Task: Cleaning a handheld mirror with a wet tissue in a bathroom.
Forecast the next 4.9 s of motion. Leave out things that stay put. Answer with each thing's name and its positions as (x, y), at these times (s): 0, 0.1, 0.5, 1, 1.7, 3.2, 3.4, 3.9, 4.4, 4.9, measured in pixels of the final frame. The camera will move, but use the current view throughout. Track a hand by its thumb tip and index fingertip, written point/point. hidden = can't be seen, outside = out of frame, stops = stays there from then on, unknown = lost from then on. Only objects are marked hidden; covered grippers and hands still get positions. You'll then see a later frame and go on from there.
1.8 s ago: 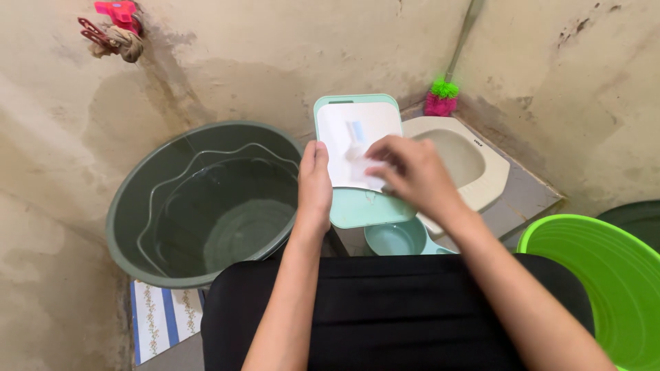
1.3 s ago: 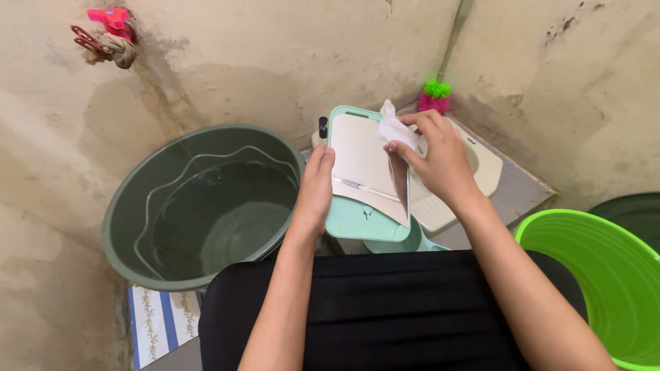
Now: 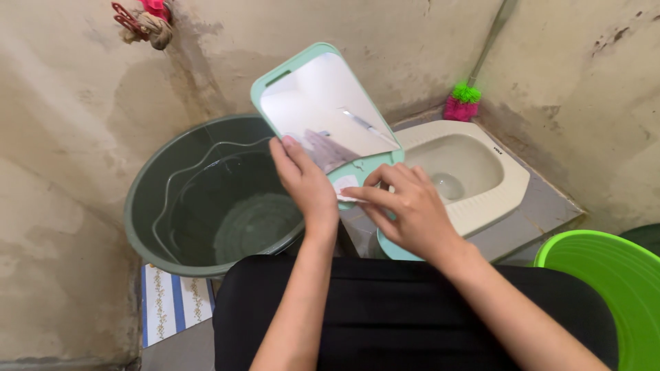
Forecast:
mint green framed mirror: (328, 124) (324, 123) (327, 126) (306, 124) (317, 130) (336, 145) (338, 146) (335, 146) (329, 144) (336, 145)
white wet tissue: (346, 189) (353, 186) (372, 176) (382, 152) (405, 143) (386, 171) (384, 168) (367, 190) (371, 185) (378, 177)
left hand: (289, 140)/(299, 139) (285, 138)/(296, 141) (296, 137)/(304, 136) (265, 141)/(280, 145) (270, 146)/(289, 140) (289, 156)/(307, 149) (291, 158)/(309, 151) (288, 157)/(306, 151) (281, 154)/(300, 149) (290, 159)/(309, 152)
right hand: (364, 207)/(346, 194) (376, 196)/(354, 189) (385, 180)/(373, 174) (393, 167)/(380, 151) (417, 157)/(413, 144) (391, 179)/(391, 164) (391, 175)/(389, 162) (378, 195)/(373, 186) (380, 191)/(376, 178) (388, 190)/(385, 174)

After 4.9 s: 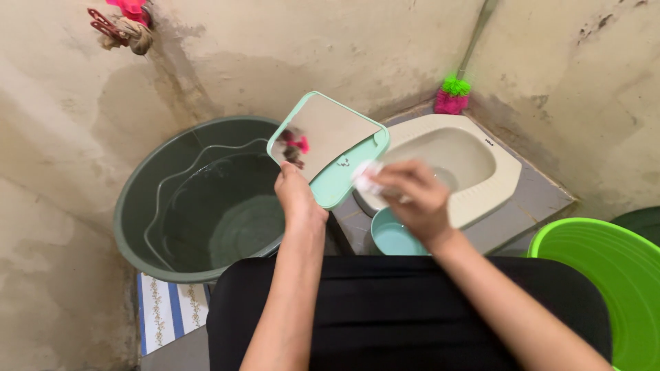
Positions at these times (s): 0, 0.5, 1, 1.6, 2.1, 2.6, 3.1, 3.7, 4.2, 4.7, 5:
mint green framed mirror: (327, 145) (337, 144) (337, 144) (337, 144) (320, 132) (310, 134) (314, 136) (322, 134) (325, 137) (328, 133) (330, 135)
white wet tissue: (367, 176) (354, 192) (358, 188) (401, 145) (398, 139) (381, 154) (347, 196) (341, 204) (340, 202) (355, 174) (335, 198)
left hand: (281, 161)/(300, 153) (295, 160)/(305, 173) (296, 161)/(311, 167) (296, 160)/(311, 163) (274, 144)/(294, 143) (270, 146)/(287, 150) (274, 147)/(291, 150) (277, 147)/(291, 152) (282, 143)/(295, 149) (286, 141)/(297, 147) (289, 140)/(299, 147)
right hand: (378, 189)/(374, 174) (363, 205)/(359, 190) (367, 200)/(366, 187) (398, 156)/(403, 142) (408, 152)/(400, 136) (388, 164)/(381, 150) (365, 205)/(348, 194) (353, 215)/(340, 201) (348, 215)/(333, 200) (361, 187)/(353, 172) (344, 213)/(331, 199)

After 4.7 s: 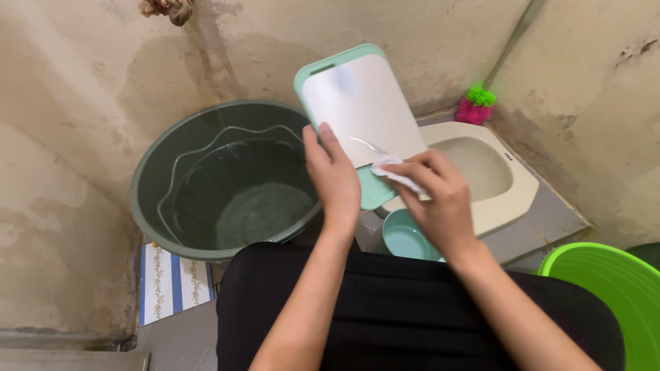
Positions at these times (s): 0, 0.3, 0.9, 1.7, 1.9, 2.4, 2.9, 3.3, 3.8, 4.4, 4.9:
mint green framed mirror: (364, 124) (365, 126) (371, 137) (356, 127) (347, 127) (358, 133) (356, 128) (399, 157) (431, 188) (433, 189) (439, 182)
white wet tissue: (389, 168) (366, 190) (371, 202) (371, 194) (410, 167) (441, 149) (435, 169) (477, 136) (473, 134) (475, 132) (485, 123)
left hand: (322, 127)/(330, 134) (324, 126)/(332, 135) (331, 131)/(339, 143) (313, 130)/(322, 140) (306, 127)/(315, 137) (314, 128)/(325, 138) (313, 125)/(325, 135) (357, 135)/(365, 135) (420, 168)/(410, 163) (414, 165)/(406, 165) (420, 163)/(416, 159)
right hand: (392, 181)/(388, 165) (372, 206)/(363, 190) (384, 213)/(376, 204) (386, 204)/(373, 194) (419, 175)/(414, 167) (447, 145)/(437, 139) (426, 170)/(436, 164) (475, 131)/(484, 123) (467, 129)/(466, 117) (469, 129)/(469, 118) (485, 124)/(486, 112)

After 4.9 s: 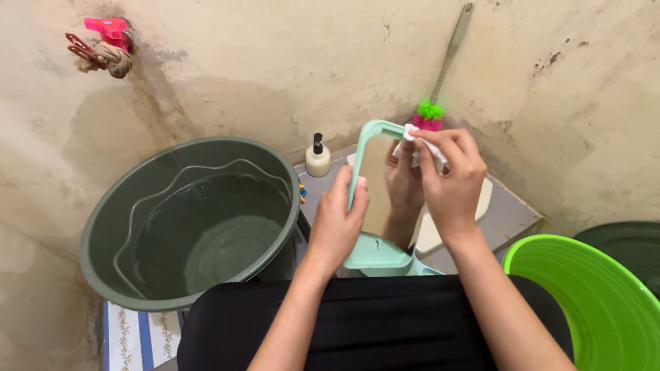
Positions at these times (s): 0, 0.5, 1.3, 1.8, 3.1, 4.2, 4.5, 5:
mint green framed mirror: (387, 199) (371, 185) (367, 181) (379, 185) (361, 184) (358, 176) (353, 184) (354, 190)
white wet tissue: (419, 140) (410, 143) (377, 177) (428, 148) (403, 162) (392, 198) (398, 214) (403, 191)
left hand: (366, 183)/(363, 180) (372, 196)/(359, 193) (368, 191)/(356, 187) (374, 197)/(360, 196) (322, 176)/(329, 178) (319, 173)/(326, 175) (306, 166)/(319, 170) (310, 169)/(323, 173)
right hand: (419, 141)/(417, 131) (405, 142)/(402, 135) (371, 187)/(366, 169) (420, 145)/(419, 136) (403, 171)/(396, 163) (402, 199)/(401, 195) (405, 210)/(407, 215) (415, 184)/(409, 185)

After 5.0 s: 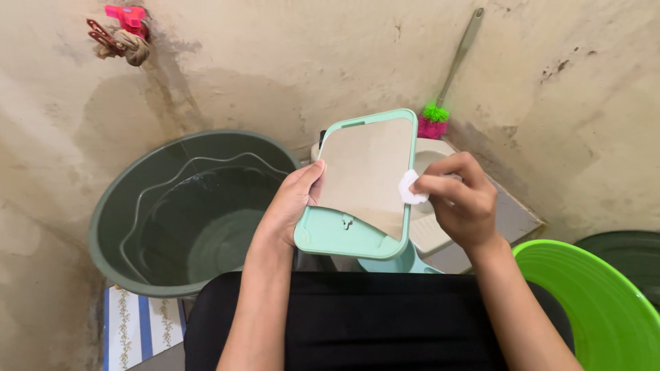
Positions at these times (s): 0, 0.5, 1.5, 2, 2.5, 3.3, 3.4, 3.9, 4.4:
mint green framed mirror: (361, 185) (352, 179) (327, 154) (374, 174) (358, 183) (326, 167) (313, 165) (351, 183) (362, 185)
white wet tissue: (411, 188) (401, 212) (363, 236) (368, 231) (403, 151) (366, 149) (341, 169) (381, 188) (384, 173)
left hand: (318, 163)/(331, 167) (307, 159)/(323, 160) (280, 153)/(299, 151) (342, 175)/(351, 177) (362, 200)/(390, 207) (344, 179)/(356, 189) (331, 180)/(340, 186) (308, 167)/(319, 177) (334, 170)/(328, 157)
right hand: (424, 180)/(418, 181) (410, 203)/(406, 206) (378, 231)/(371, 234) (376, 226)/(374, 220) (405, 167)/(403, 143) (374, 159)/(366, 134) (362, 185)/(342, 169) (389, 198)/(370, 179) (398, 166)/(410, 154)

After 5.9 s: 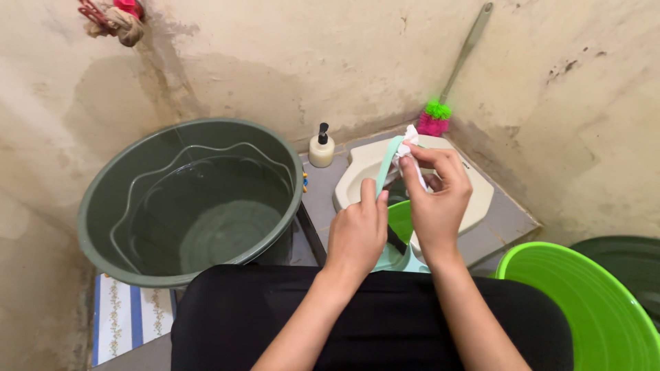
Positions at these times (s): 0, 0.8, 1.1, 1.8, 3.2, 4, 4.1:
mint green framed mirror: (392, 206) (371, 182) (350, 168) (326, 151) (359, 181) (366, 182) (374, 189)
white wet tissue: (407, 149) (366, 156) (369, 157) (380, 174) (341, 181) (352, 190) (353, 176)
left hand: (388, 195)/(375, 196) (350, 172)/(348, 171) (321, 162)/(322, 168) (282, 155)/(287, 157) (323, 167)/(327, 172) (332, 170)/(338, 175) (346, 174)/(345, 181)
right hand: (405, 158)/(408, 147) (372, 176)/(373, 161) (372, 176)/(373, 162) (382, 186)/(380, 169) (347, 209)/(343, 191) (361, 209)/(355, 194) (364, 198)/(362, 184)

